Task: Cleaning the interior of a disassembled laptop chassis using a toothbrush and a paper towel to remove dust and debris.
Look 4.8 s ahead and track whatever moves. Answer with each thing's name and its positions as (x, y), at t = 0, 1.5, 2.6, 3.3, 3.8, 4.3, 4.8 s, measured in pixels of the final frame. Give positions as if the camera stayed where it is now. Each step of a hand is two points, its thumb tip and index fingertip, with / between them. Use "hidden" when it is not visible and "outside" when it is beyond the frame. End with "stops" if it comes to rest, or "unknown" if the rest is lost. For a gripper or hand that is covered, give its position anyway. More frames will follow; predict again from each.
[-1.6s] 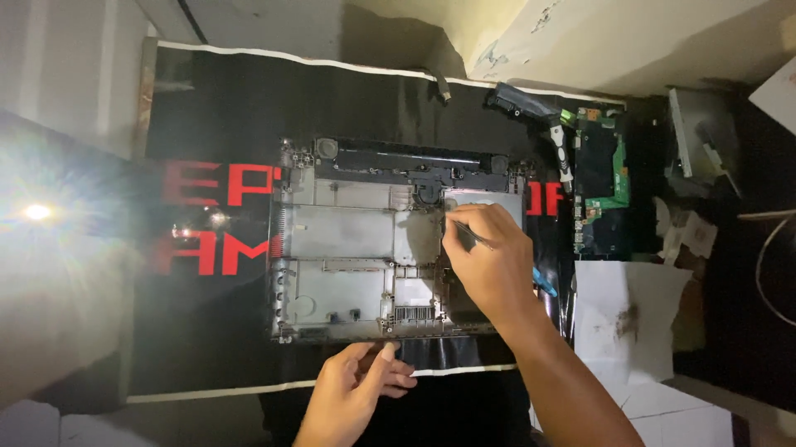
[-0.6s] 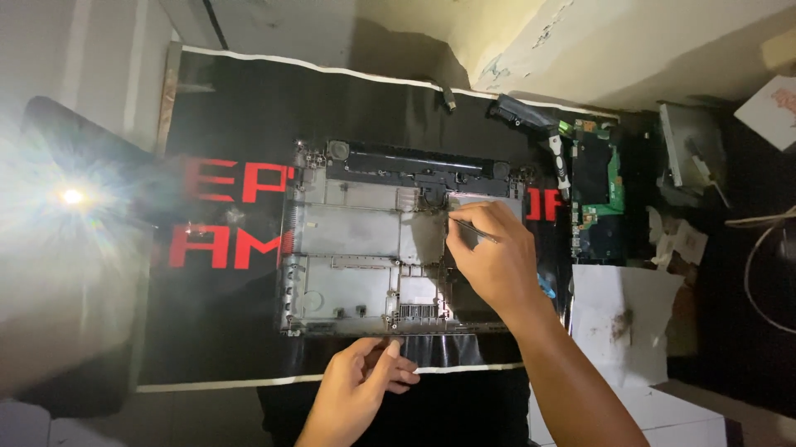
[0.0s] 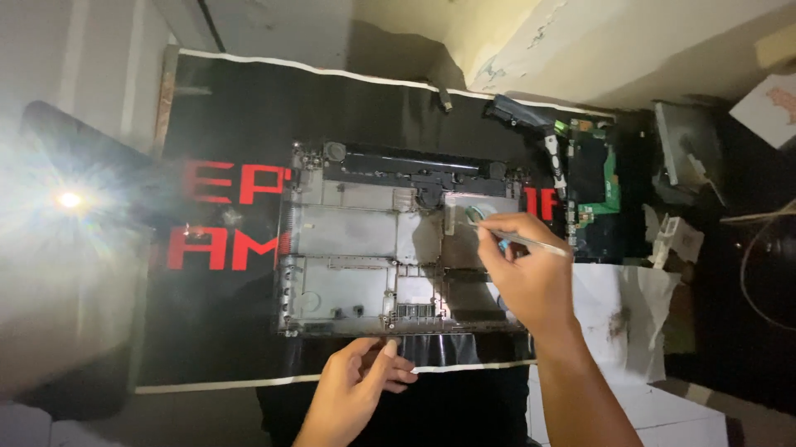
metal tweezers: (520, 240) (610, 330) (448, 214) (449, 213) (448, 217) stops
left hand: (390, 346)/(401, 349) (521, 351)/(531, 325) (315, 329)/(311, 325) stops
right hand: (482, 239)/(484, 231) (582, 325)/(590, 312) (431, 218)/(430, 213) (434, 219)/(433, 212) (432, 223)/(431, 216) stops

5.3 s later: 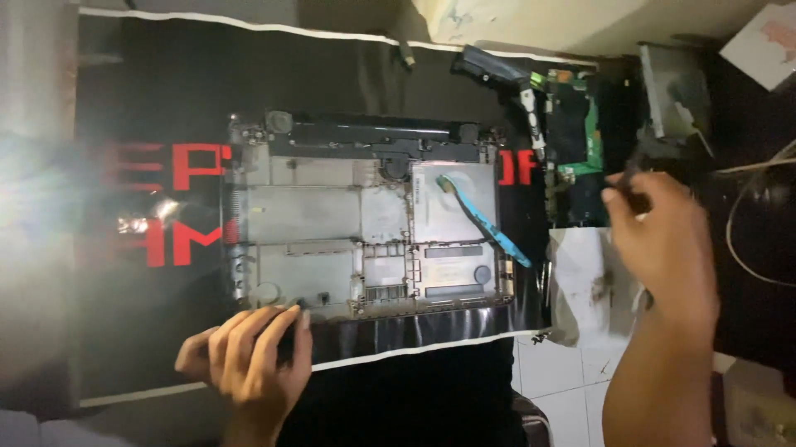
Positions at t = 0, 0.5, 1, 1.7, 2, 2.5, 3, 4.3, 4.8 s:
metal tweezers: (628, 171) (526, 191) (527, 180) (440, 260) (445, 255) (425, 259) (433, 252) (661, 304) (463, 273)
left hand: (295, 310)/(295, 310) (292, 311)/(291, 306) (284, 308)/(284, 303) (285, 311)/(282, 306) (291, 311)/(287, 305) (289, 314)/(283, 308) (289, 311)/(287, 307) (283, 317)/(281, 310) (283, 312)/(278, 306)
right hand: (612, 201)/(619, 185) (542, 220)/(540, 204) (536, 220)/(540, 207) (414, 267)/(416, 256) (421, 263)/(422, 254) (407, 262)/(406, 252) (408, 257)/(410, 246) (627, 290)/(640, 282) (434, 272)/(439, 260)

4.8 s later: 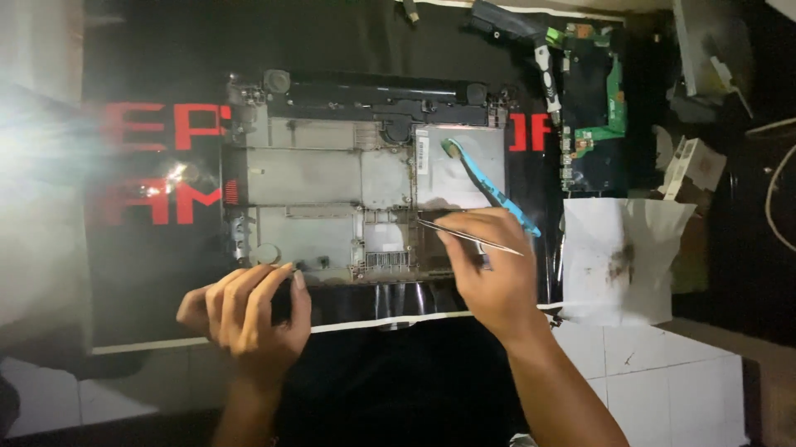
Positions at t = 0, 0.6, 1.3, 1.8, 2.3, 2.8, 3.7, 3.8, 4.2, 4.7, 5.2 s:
metal tweezers: (470, 236) (425, 218) (428, 189) (413, 196) (414, 193) (423, 193) (680, 261) (702, 269) (730, 281) (533, 187) (539, 158)
right hand: (441, 236)/(445, 222) (416, 225)/(413, 213) (411, 213)/(414, 202) (408, 213)/(411, 211) (415, 212)/(414, 210) (418, 216)/(413, 207) (632, 260)/(644, 250) (646, 260)/(660, 247) (669, 264)/(685, 255) (491, 201)/(498, 184) (537, 190)/(547, 177)

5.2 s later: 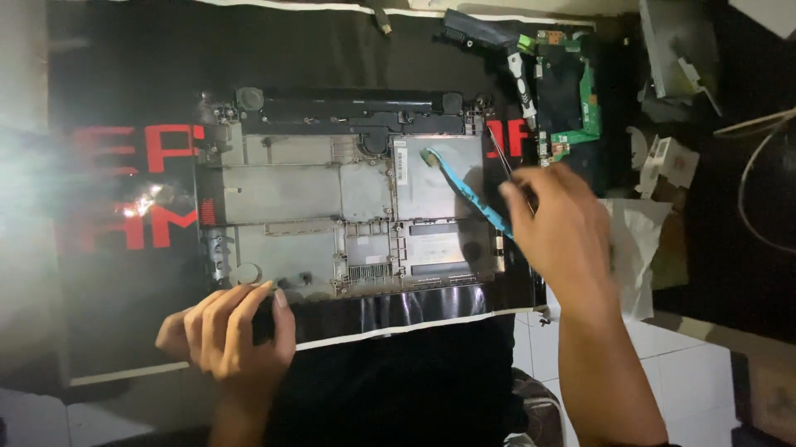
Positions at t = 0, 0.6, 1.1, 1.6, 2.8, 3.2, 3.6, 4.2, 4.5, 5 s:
blue toothbrush: (471, 196) (502, 214) (473, 198) (459, 200) (434, 205) (448, 193) (443, 193) (452, 195) (429, 184) (449, 178)
right hand: (509, 190)/(519, 177) (527, 222)/(516, 208) (507, 207)/(493, 191) (483, 210)/(469, 194) (472, 221)/(447, 198) (476, 217)/(457, 185) (468, 215)/(449, 186) (482, 219)/(459, 185) (451, 204)/(434, 173) (464, 195)/(458, 175)

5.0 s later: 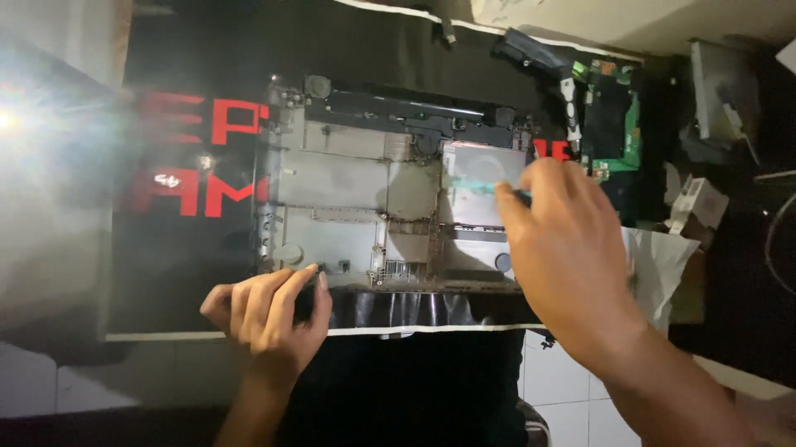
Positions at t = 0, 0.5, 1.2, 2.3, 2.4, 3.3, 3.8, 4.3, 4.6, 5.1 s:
blue toothbrush: (498, 189) (478, 169) (468, 162) (487, 175) (473, 170) (470, 163) (469, 175) (491, 207) (478, 216) (490, 225)
right hand: (513, 206)/(510, 186) (507, 177)/(503, 181) (492, 183)/(481, 155) (511, 191)/(508, 181) (484, 180)/(500, 167) (507, 169)/(507, 186) (499, 186)/(481, 175) (524, 231)/(506, 203) (527, 240)/(491, 209) (525, 250)/(503, 225)

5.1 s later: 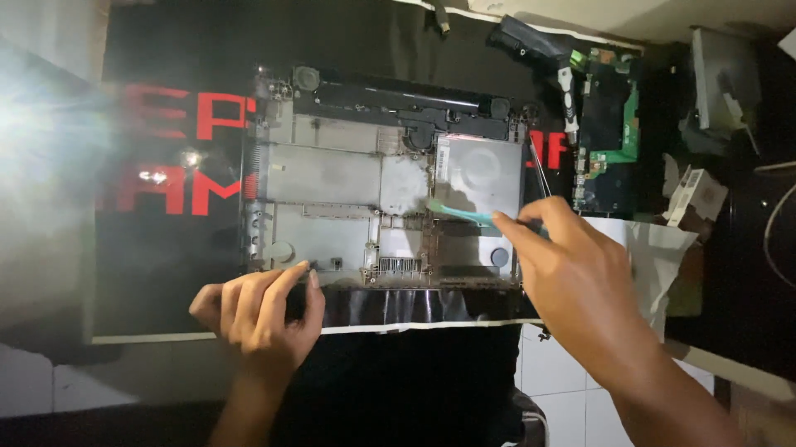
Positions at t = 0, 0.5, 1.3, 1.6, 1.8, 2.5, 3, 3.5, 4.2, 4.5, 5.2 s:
blue toothbrush: (488, 219) (492, 202) (505, 206) (489, 216) (492, 204) (500, 195) (494, 196) (494, 200) (490, 185) (498, 172) (504, 182)
right hand: (523, 244)/(501, 218) (523, 225)/(503, 201) (530, 223)/(518, 207) (514, 231)/(500, 215) (514, 220)/(506, 201) (523, 213)/(516, 194) (512, 213)/(505, 192) (516, 218)/(506, 197) (514, 204)/(504, 185) (519, 191)/(513, 171) (524, 202)/(516, 182)

